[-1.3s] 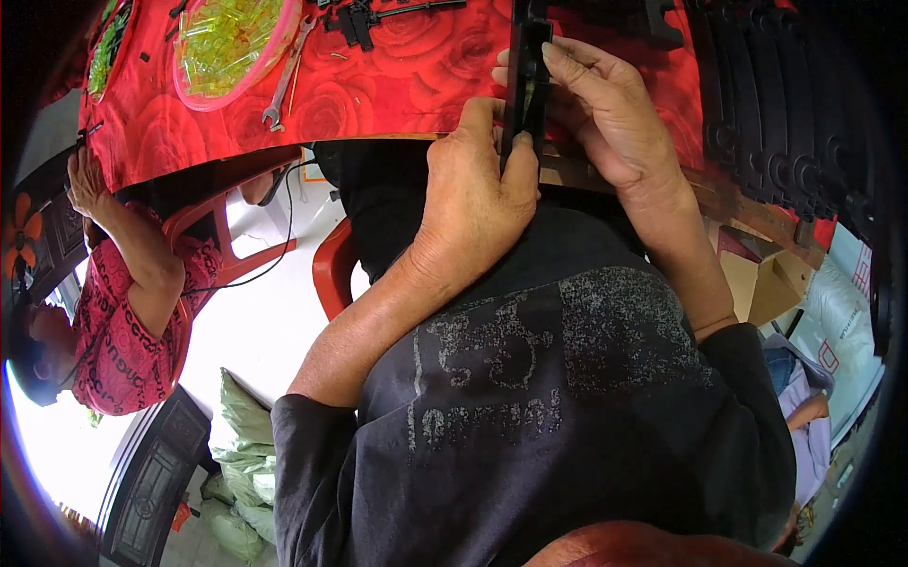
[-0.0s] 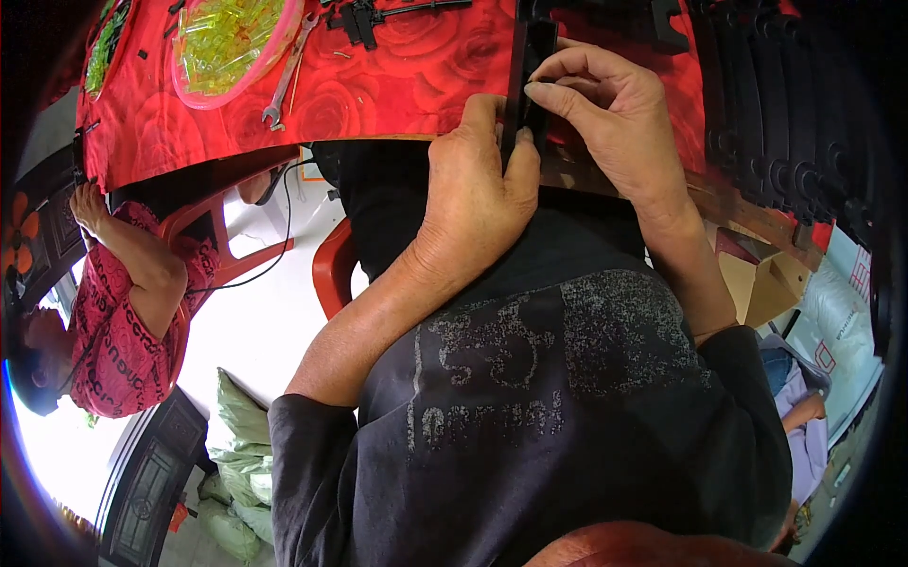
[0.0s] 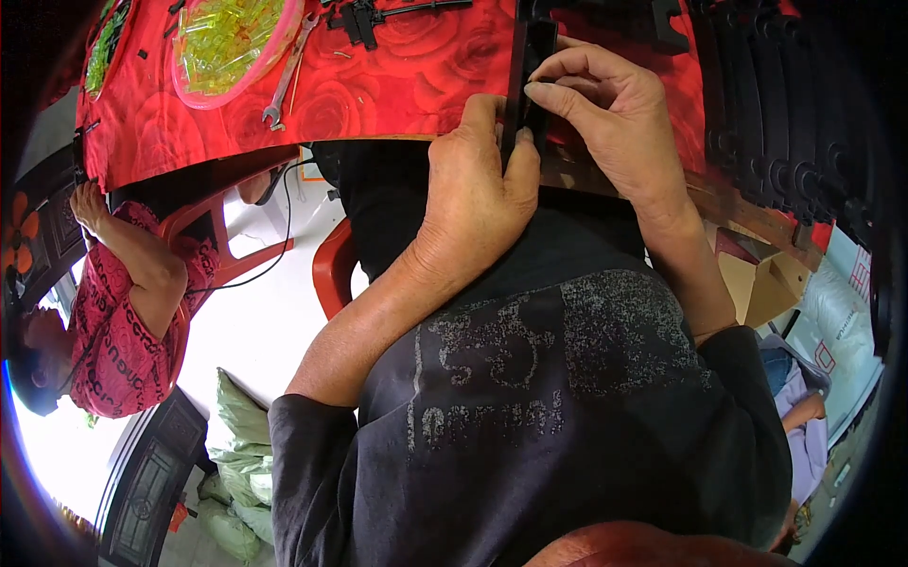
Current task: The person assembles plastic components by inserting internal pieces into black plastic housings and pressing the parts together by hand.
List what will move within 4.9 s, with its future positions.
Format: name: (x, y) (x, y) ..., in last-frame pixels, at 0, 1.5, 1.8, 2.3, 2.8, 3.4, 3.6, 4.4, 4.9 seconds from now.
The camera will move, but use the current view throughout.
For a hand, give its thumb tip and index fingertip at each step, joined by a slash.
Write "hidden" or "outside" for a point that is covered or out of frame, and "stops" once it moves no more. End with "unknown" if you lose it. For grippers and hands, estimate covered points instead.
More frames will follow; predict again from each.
long black plastic housing: (526, 82) (537, 81) (541, 77) (548, 75) (557, 86) (561, 87) (563, 87) (552, 81) (544, 85)
left hand: (525, 138)/(509, 120) (537, 128)/(528, 132) (542, 118)/(535, 125) (545, 115)/(538, 125) (549, 126)/(542, 142) (548, 123)/(535, 134) (547, 119)/(535, 129) (553, 104)/(534, 130) (546, 106)/(536, 129)
right hand: (529, 95)/(527, 78) (569, 34)/(518, 28) (574, 32)/(520, 20) (583, 30)/(520, 20) (593, 13)/(519, 1) (579, 23)/(522, 20) (575, 26)/(529, 26) (565, 23)/(528, 24) (555, 30)/(517, 35)

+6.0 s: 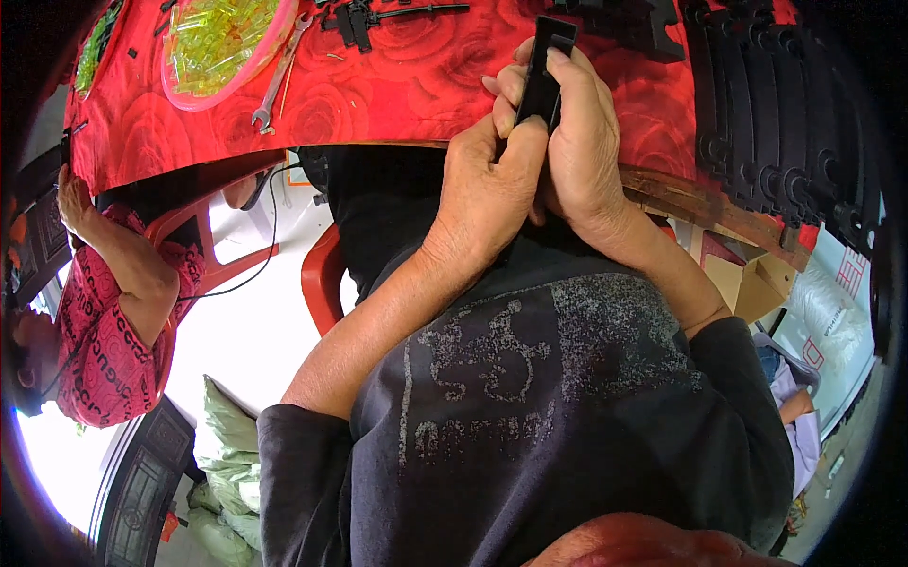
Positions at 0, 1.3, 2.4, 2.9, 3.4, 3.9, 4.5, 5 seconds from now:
long black plastic housing: (538, 102) (526, 120) (529, 97) (510, 92) (517, 110) (518, 128) (524, 98) (519, 93)
left hand: (532, 119)/(549, 131) (522, 143)/(525, 157) (529, 107)/(533, 143) (511, 113)/(538, 143) (503, 120)/(526, 152) (503, 178)/(472, 128) (496, 166)/(522, 114) (490, 170)/(515, 107)
right hand: (558, 55)/(515, 60) (548, 38)/(507, 44) (549, 35)/(506, 42) (526, 40)/(484, 49) (536, 60)/(489, 57) (545, 34)/(501, 44) stops

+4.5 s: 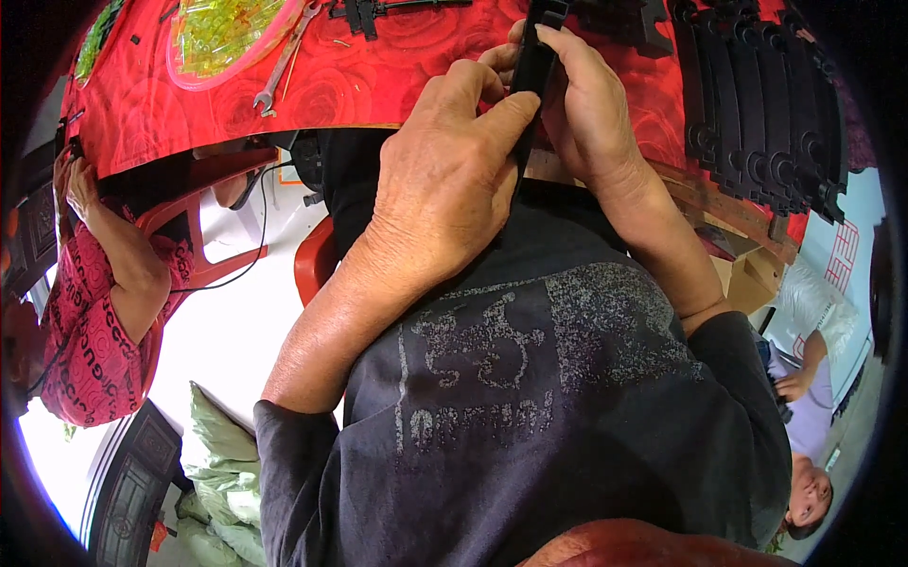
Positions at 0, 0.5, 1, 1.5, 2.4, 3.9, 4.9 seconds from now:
long black plastic housing: (529, 88) (525, 83) (523, 110) (550, 113) (842, 223) (813, 164) hidden
left hand: (503, 151)/(529, 101) (497, 154)/(523, 94) (511, 157)/(494, 81) (522, 214)/(501, 162) (546, 167)/(544, 114) (541, 171)/(537, 153) (537, 173)/(534, 155)
right hand: (548, 32)/(509, 33) (546, 31)/(505, 34) (550, 26)/(507, 36) (622, 45)/(531, 31) (855, 216)/(849, 179) (846, 171)/(847, 155) outside

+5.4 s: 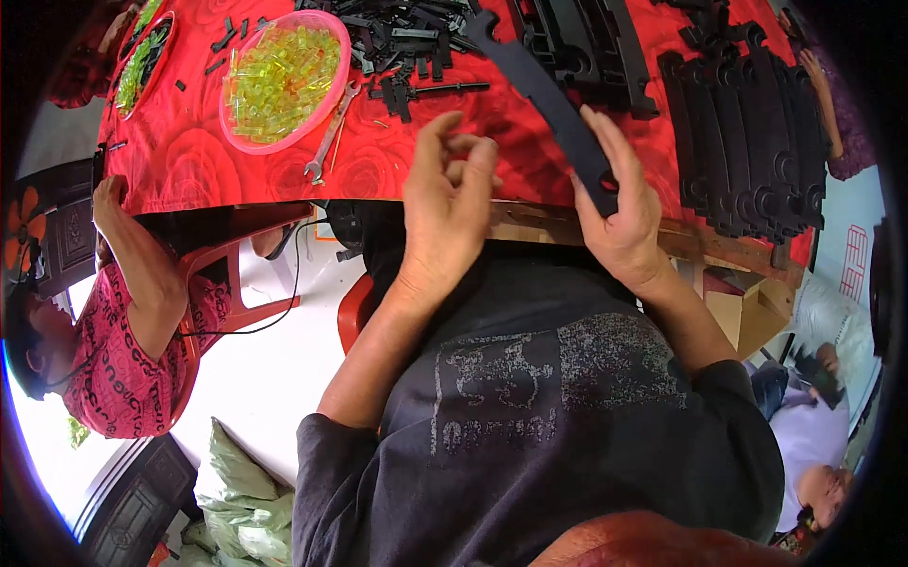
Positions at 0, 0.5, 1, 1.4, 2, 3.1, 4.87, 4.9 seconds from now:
long black plastic housing: (548, 102) (518, 156) (539, 159) (545, 162) (545, 162) (545, 162) (529, 191) (529, 191)
left hand: (489, 148)/(464, 118) (472, 112)/(432, 102) (471, 146)/(453, 143) (400, 110)/(394, 116) (415, 116)/(385, 118) (310, 87)/(300, 84) (498, 182)/(498, 163) (498, 181)/(497, 162)
right hand: (578, 174)/(606, 110) (553, 239)/(543, 187) (586, 192)/(583, 146) (578, 183)/(584, 127) (585, 180)/(590, 129) (561, 181)/(575, 125) (555, 224)/(561, 163) (554, 224)/(559, 163)

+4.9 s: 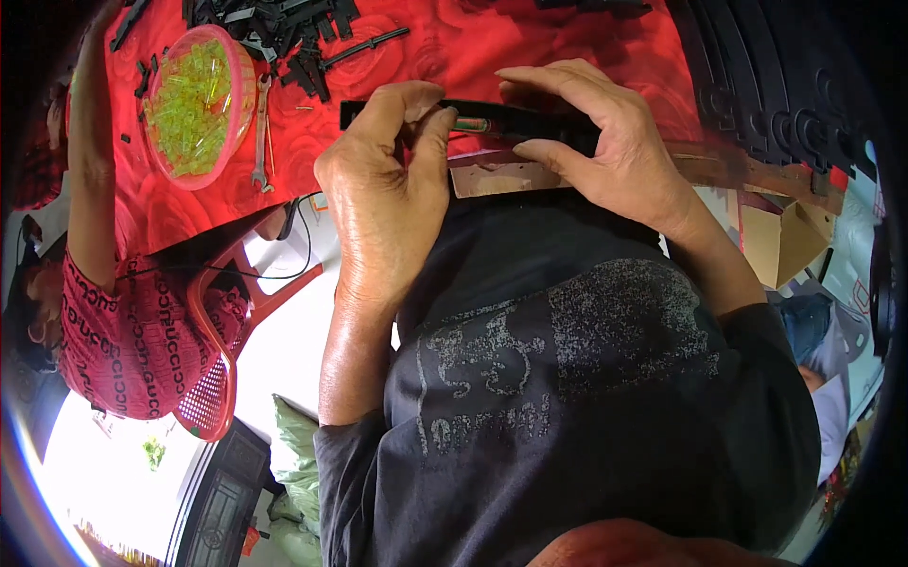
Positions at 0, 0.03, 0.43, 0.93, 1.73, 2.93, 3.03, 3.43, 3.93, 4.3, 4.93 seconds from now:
long black plastic housing: (475, 119) (475, 119) (471, 109) (465, 107) (455, 105) (458, 108) (455, 107) (440, 103) (447, 105) stops
small translucent yellow-green tube: (471, 125) (471, 125) (477, 117) (477, 120) (463, 119) (460, 121) (456, 121) (447, 116) (455, 120) (451, 118) (461, 120)
left hand: (440, 117)/(433, 98) (439, 116)/(432, 97) (449, 107)/(430, 100) (452, 116)/(437, 109) (452, 134)/(435, 113) (445, 139)/(435, 119) (432, 139)/(419, 114) (419, 151)/(422, 116) (430, 145)/(429, 116) stops
right hand: (523, 148)/(506, 79) (522, 148)/(505, 79) (515, 138)/(498, 85) (506, 146)/(490, 111) (503, 147)/(489, 110) (510, 148)/(489, 116) (509, 149)/(486, 115) (500, 141)/(473, 115) (503, 140)/(482, 119) (499, 137)/(490, 108) (504, 143)/(495, 114)

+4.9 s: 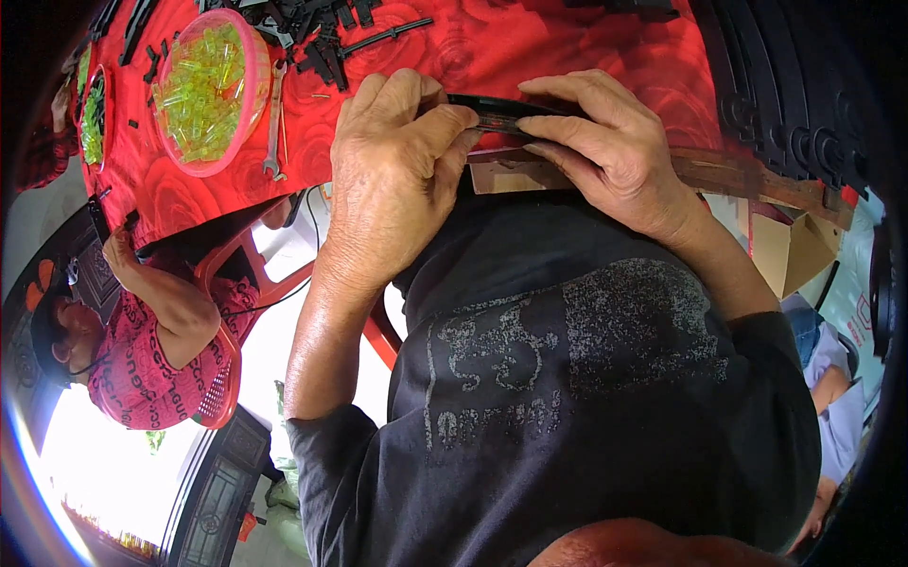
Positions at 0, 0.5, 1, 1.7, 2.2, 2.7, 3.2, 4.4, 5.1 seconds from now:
long black plastic housing: (491, 111) (477, 106) (479, 110) (497, 114) (506, 112) (504, 112) (496, 114) (451, 113) (455, 109)
curved black plastic cover: hidden hidden hidden hidden hidden hidden hidden (620, 4) outside
left hand: (460, 143)/(463, 119) (434, 127)/(422, 88) (446, 100)/(444, 74) (453, 103)/(429, 94) (469, 104)/(435, 106) (472, 104)/(467, 92) (470, 106)/(469, 89) (418, 114)/(419, 95) (424, 112)/(418, 93)
right hand: (538, 148)/(533, 120) (536, 142)/(530, 117) (529, 139)/(520, 118) (538, 145)/(522, 124) (533, 138)/(527, 120) (523, 139)/(526, 123) (527, 133)/(531, 122) (468, 140)/(471, 92) outside

